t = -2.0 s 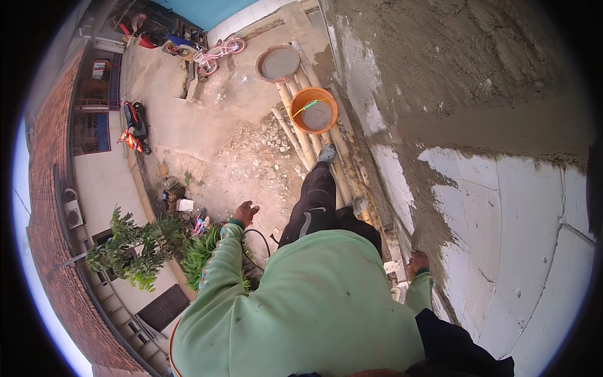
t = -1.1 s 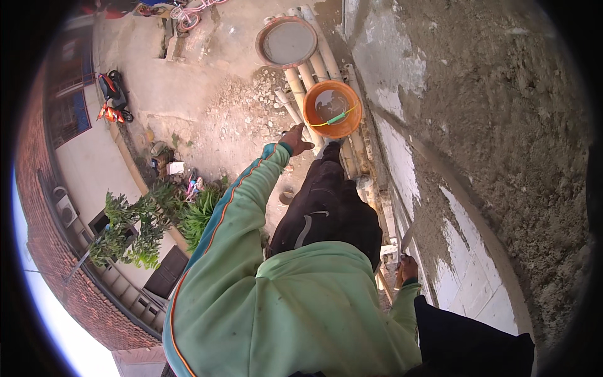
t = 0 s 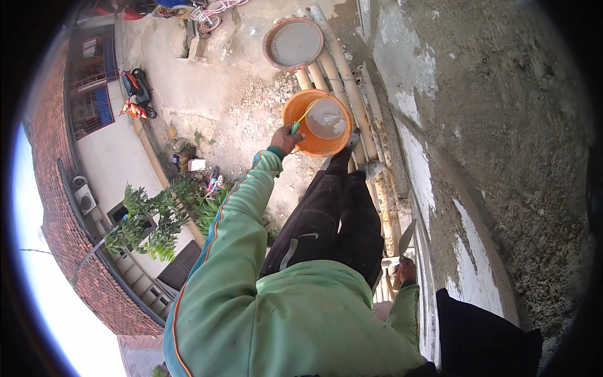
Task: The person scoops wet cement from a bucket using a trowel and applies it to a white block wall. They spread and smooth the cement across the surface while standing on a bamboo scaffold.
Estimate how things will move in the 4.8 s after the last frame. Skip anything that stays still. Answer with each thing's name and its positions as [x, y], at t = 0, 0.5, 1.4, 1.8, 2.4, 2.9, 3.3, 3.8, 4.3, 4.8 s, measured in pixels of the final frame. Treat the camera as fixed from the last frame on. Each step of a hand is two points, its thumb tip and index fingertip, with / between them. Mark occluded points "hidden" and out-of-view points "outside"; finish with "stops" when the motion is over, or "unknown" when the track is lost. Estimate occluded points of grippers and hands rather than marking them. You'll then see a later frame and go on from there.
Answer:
orange bucket with green and yellow handle: [318, 123] [271, 148] [278, 159] [281, 170] [264, 115] [293, 51] [300, 62] [302, 53] stops
reddish-brown cement bucket: [294, 43] [294, 43] [296, 44] [294, 41] [347, 79] [395, 193] [377, 222] stops
steel trowel with wooden handle: [405, 242] [416, 166] [258, 79] [245, 54] [358, 73] [424, 215] [403, 237] [393, 233] [404, 239] [355, 248]
left hand: [304, 137]/[298, 135] [260, 156]/[259, 160] [259, 186]/[259, 188] [260, 194]/[262, 196] [252, 123]/[251, 127] [269, 56]/[267, 56] [288, 36]/[287, 33] [339, 74]/[321, 45] unknown
right hand: [402, 258]/[399, 259] [410, 193]/[415, 192] [276, 85]/[274, 79] [262, 68]/[264, 61] [336, 95]/[342, 93] [401, 217]/[401, 220] [387, 235]/[387, 238] [376, 242]/[375, 245] [375, 246]/[380, 239] [337, 238]/[334, 238]

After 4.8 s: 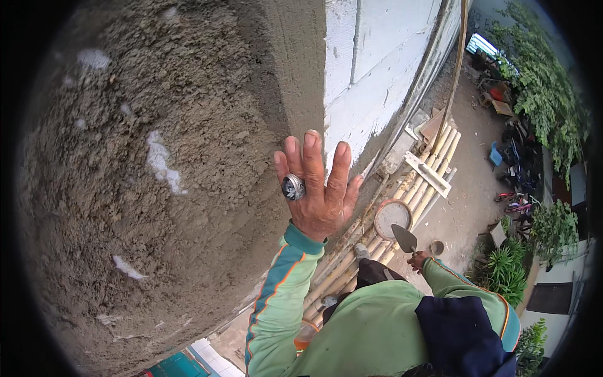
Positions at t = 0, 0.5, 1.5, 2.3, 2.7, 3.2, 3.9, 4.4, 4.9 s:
steel trowel with wooden handle: [407, 241] [398, 239] [386, 269] [388, 241] [389, 240] [392, 231] [391, 228] [372, 231] [335, 218]
left hand: [357, 178]/[341, 145] [326, 133]/[301, 111] [327, 160]/[315, 124] unknown
right hand: [407, 261]/[410, 261] [392, 256]/[397, 258] [383, 281]/[383, 283] [381, 243]/[383, 245] [385, 242]/[386, 244] [390, 238]/[393, 241] [389, 230]/[388, 234] [355, 230]/[358, 232] [328, 221]/[324, 225]

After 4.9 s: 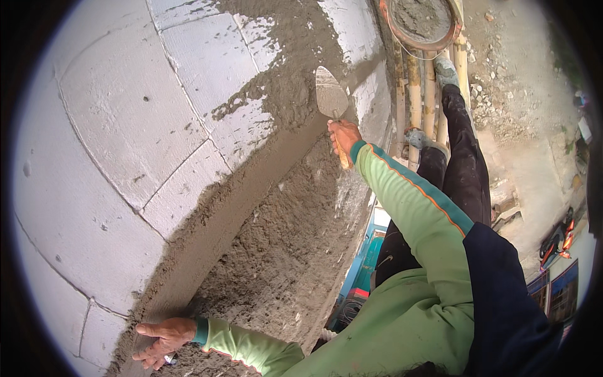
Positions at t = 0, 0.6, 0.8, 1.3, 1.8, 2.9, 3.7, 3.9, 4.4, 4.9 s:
steel trowel with wooden handle: [333, 104] [295, 122] [344, 94] [308, 77] [445, 29] [241, 138] [425, 33] [428, 27] [388, 11] [429, 38]
left hand: [137, 327]/[135, 357] [133, 331]/[130, 345] unknown
right hand: [326, 123]/[328, 129] [310, 143]/[310, 149] [357, 125]/[350, 127] [317, 106]/[319, 103] [432, 43]/[435, 42] [267, 164]/[270, 148] [422, 42]/[424, 45] [430, 41]/[430, 43] [318, 54]/[332, 41] [422, 61]/[430, 59]

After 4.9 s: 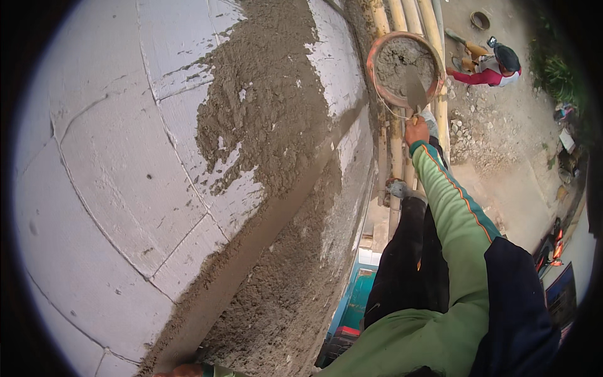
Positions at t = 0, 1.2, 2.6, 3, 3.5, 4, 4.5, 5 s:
steel trowel with wooden handle: [416, 95] [381, 221] [408, 84] [451, 180] [555, 245] [132, 297] [438, 89] [411, 82]
right hand: [407, 120]/[414, 116] [317, 243]/[330, 229] [407, 116]/[404, 105] [440, 212]/[433, 208] [571, 237]/[572, 224] [174, 318]/[171, 302] [430, 110]/[434, 109] [410, 98]/[410, 97]

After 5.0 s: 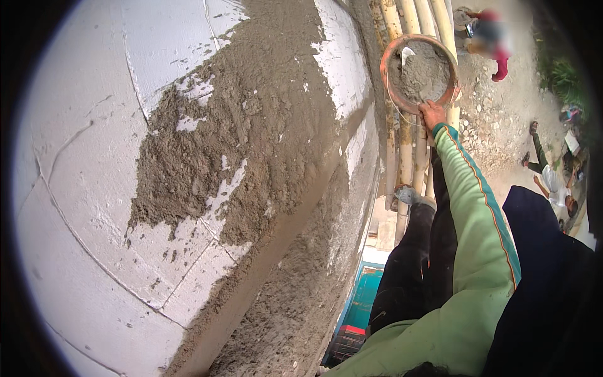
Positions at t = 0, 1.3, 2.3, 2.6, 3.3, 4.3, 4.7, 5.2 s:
steel trowel with wooden handle: [420, 89] [443, 91] hidden [275, 314] [446, 81] outside [253, 259] [431, 76]
right hand: [419, 105]/[419, 105] [434, 115]/[438, 112] outside/[503, 362] [271, 326]/[277, 318] [433, 104]/[437, 100] outside/[393, 372] [270, 298]/[264, 284] [428, 94]/[430, 94]

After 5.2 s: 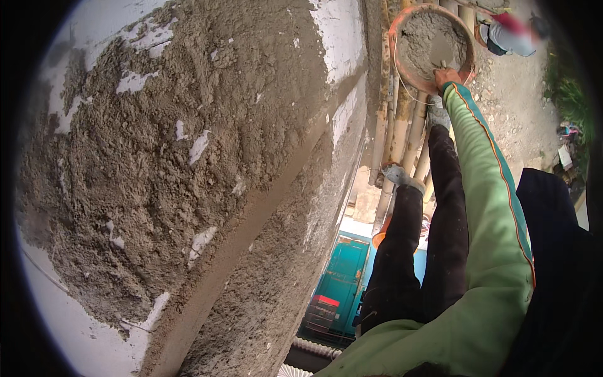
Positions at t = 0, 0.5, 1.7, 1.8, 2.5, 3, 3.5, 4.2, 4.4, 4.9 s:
steel trowel with wooden handle: [442, 57] [444, 47] [438, 62] [425, 71] [529, 285] outside [215, 264] outside [360, 365] [239, 236]
left hand: outside outside outside outside outside outside [297, 330]/[285, 318] [311, 302]/[302, 292] [304, 306]/[293, 295] [303, 316]/[292, 306]
right hand: [436, 74]/[438, 74] [439, 71]/[435, 71] [432, 74]/[437, 73] [426, 78]/[428, 78] [483, 306]/[496, 272] outside [215, 275]/[226, 273] outside [276, 344]/[290, 339] [238, 254]/[247, 247]

